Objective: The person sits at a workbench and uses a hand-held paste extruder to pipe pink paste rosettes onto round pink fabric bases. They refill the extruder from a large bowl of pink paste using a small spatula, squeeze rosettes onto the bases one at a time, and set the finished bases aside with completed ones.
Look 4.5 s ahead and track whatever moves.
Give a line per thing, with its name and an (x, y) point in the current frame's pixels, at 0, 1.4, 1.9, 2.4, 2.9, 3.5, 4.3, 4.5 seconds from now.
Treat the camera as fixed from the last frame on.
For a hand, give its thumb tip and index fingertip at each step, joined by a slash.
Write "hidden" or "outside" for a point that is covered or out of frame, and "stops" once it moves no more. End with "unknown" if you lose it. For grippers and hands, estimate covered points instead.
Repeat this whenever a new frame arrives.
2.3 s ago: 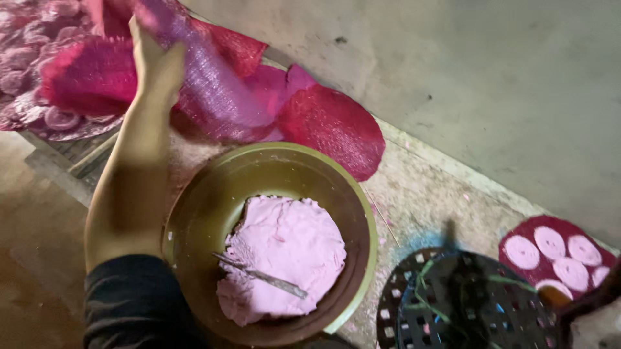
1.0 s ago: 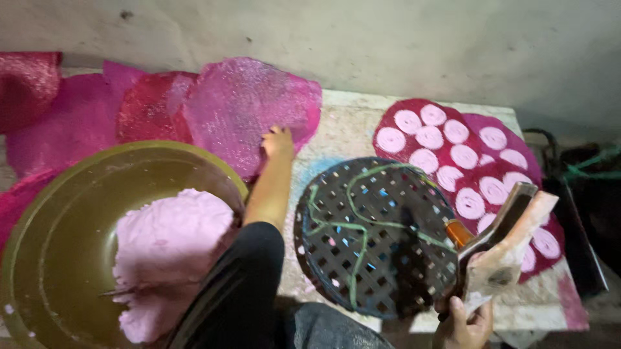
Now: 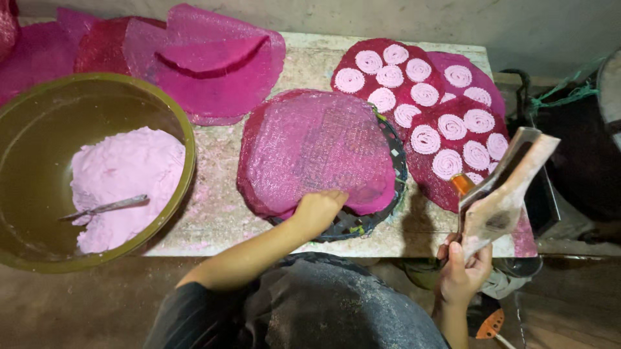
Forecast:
wooden paste extruder with orange nozzle: (493, 206) (304, 162) (315, 144) (315, 142) (325, 143) (331, 148) (332, 134) (328, 146)
round pink mesh base: (320, 150) (329, 165) stops
left hand: (339, 203)/(343, 196) (240, 123)/(249, 139) (247, 98)/(257, 114) (249, 93)/(258, 109) (260, 96)/(267, 113) (271, 100)/(277, 115) (276, 71)/(289, 84) (263, 110)/(305, 117)
right hand: (454, 244)/(468, 233) (326, 170)/(340, 180) (342, 154)/(352, 155) (343, 150)/(354, 159) (353, 151)/(364, 163) (355, 156)/(367, 168) (360, 149)/(372, 167) (359, 158)/(369, 170)

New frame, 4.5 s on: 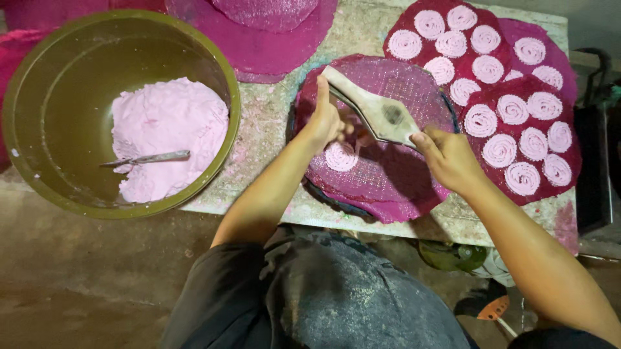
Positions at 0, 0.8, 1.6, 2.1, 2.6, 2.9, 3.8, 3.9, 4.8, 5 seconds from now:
wooden paste extruder with orange nozzle: (384, 118) (413, 105) (494, 141) (507, 155) (372, 277) (300, 292) (123, 122) (114, 123) (52, 142) (45, 149)
left hand: (322, 70)/(361, 83) (327, 137)/(330, 118) (325, 145)/(324, 138) (319, 152)/(320, 144) (390, 282)/(391, 268) (296, 291)/(293, 284) (130, 160)/(136, 156) (125, 157)/(128, 150) (69, 144)/(38, 125) (67, 145)/(22, 125)
right hand: (420, 135)/(425, 149) (438, 136)/(424, 156) (507, 188)/(466, 189) (519, 206)/(480, 202) (413, 293)/(415, 242) (339, 295)/(344, 256) (324, 151)/(341, 118) (327, 163)/(348, 133) (162, 154)/(151, 140) (159, 146)/(155, 139)

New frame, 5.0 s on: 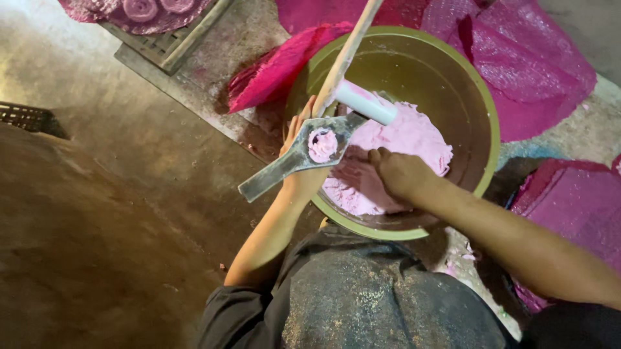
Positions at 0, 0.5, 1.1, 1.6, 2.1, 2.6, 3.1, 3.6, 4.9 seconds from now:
wooden paste extruder with orange nozzle: (325, 139) (325, 138) (346, 143) (359, 154) (351, 96) (351, 104) (356, 135) (375, 140) (340, 119)
small narrow spatula: (361, 163) (366, 171) (419, 178) (405, 163) (393, 154) (409, 150) (403, 155) hidden (410, 113)
left hand: (339, 142)/(326, 113) (340, 140)/(325, 110) (349, 156)/(346, 122) (369, 163)/(370, 142) (351, 108)/(349, 74) (353, 118)/(344, 81) (368, 145)/(361, 117) (385, 159)/(387, 127) (354, 129)/(353, 96)
right hand: (381, 165)/(377, 156) (392, 198)/(392, 184) (469, 197)/(443, 180) (426, 198)/(405, 173) (405, 178)/(403, 148) (425, 173)/(419, 157) (445, 175)/(416, 151) (423, 170)/(411, 155) (497, 151)/(486, 130)

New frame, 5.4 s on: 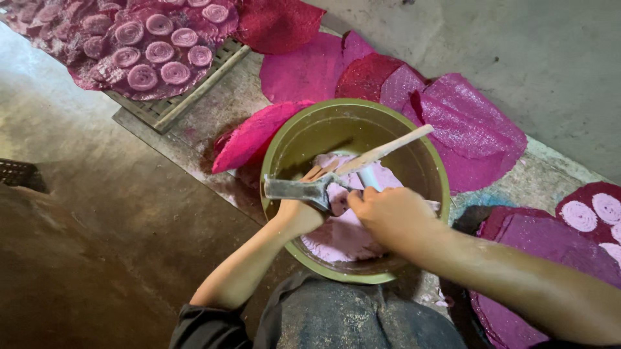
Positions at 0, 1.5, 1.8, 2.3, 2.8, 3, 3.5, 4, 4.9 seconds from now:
wooden paste extruder with orange nozzle: (330, 189) (466, 250) (528, 329) outside outside outside (613, 315) outside outside
small narrow spatula: (351, 190) (310, 219) stops
left hand: (340, 202)/(339, 174) (422, 278)/(440, 255) (483, 335)/(488, 302) outside (613, 280)/outside (569, 250)/(576, 242) (546, 215)/(560, 227) (557, 214)/(593, 222) (457, 237)/(464, 230)
right hand: (365, 214)/(353, 193) (571, 248)/(495, 191) outside outside outside outside outside outside outside

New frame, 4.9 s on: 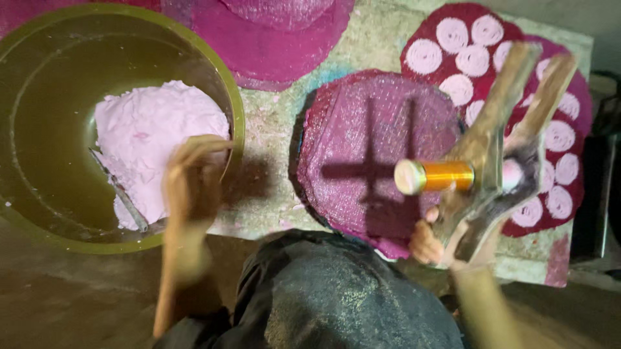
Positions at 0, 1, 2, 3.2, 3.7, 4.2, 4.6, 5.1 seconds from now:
wooden paste extruder with orange nozzle: (490, 174) (453, 195) (468, 171) (395, 169) (406, 158) (409, 153) (404, 168) (385, 162)
left hand: (236, 154)/(241, 142) (395, 234)/(403, 225) (211, 158)/(196, 142) (315, 94)/(328, 100) (311, 69)/(331, 83) (309, 64)/(333, 77) (306, 79)/(330, 92) (293, 69)/(317, 84)
right hand: (509, 203)/(432, 220) (450, 216)/(412, 255) (492, 209)/(412, 214) (426, 193)/(420, 221) (438, 186)/(426, 201) (439, 181)/(438, 211) (437, 192)/(431, 227) (416, 188)/(411, 223)

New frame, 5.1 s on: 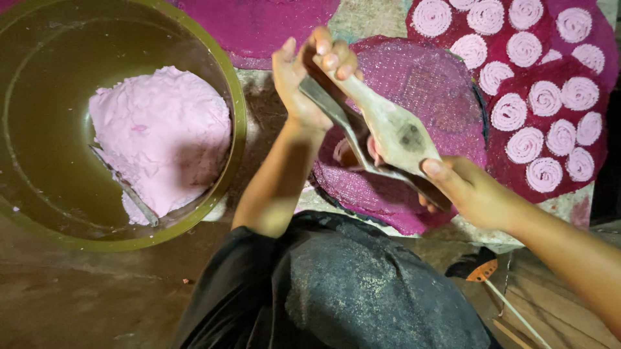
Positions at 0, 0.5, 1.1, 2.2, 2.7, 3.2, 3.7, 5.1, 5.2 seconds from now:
wooden paste extruder with orange nozzle: (398, 138) (415, 112) (402, 98) (438, 129) (481, 144) (464, 132) (405, 112) (404, 76) (392, 75)
left hand: (291, 42)/(320, 57) (319, 7)/(351, 22) (306, 3)/(348, 5) (332, 158)/(335, 147) (320, 170)/(335, 158) (323, 132)/(301, 107) (301, 30)/(340, 46) outside/(334, 12) outside/(323, 8)
right hand: (432, 162)/(427, 199) (450, 140)/(447, 173) (440, 128)/(419, 154) (471, 173)/(416, 161) (513, 194)/(448, 164) (510, 175)/(446, 170) (437, 131)/(427, 168) (439, 96)/(440, 127) (426, 97)/(426, 125)

